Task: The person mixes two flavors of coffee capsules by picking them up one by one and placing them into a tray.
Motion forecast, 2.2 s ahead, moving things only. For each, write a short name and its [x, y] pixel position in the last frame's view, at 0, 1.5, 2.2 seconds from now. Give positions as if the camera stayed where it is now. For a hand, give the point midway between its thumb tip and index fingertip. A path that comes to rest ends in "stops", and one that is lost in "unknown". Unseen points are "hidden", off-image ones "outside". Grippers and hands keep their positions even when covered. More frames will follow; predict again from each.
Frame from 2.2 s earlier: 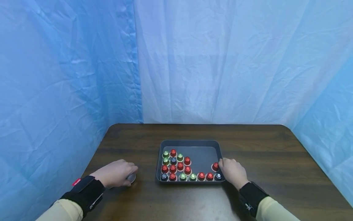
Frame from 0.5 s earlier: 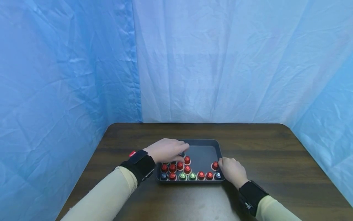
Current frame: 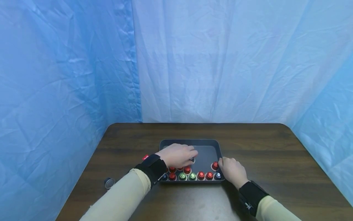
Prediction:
dark blue coffee capsule: [192, 160] [193, 167] [193, 167]
left hand: [192, 161] [191, 166] [181, 166]

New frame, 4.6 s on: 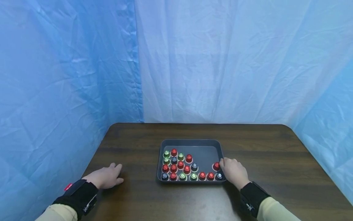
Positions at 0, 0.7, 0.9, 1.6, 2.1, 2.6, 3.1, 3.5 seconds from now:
dark blue coffee capsule: hidden hidden hidden hidden hidden hidden [162, 139] [171, 143]
left hand: [121, 174] [125, 175] [126, 175] [136, 162] [143, 155] [157, 148] [167, 146] [173, 144]

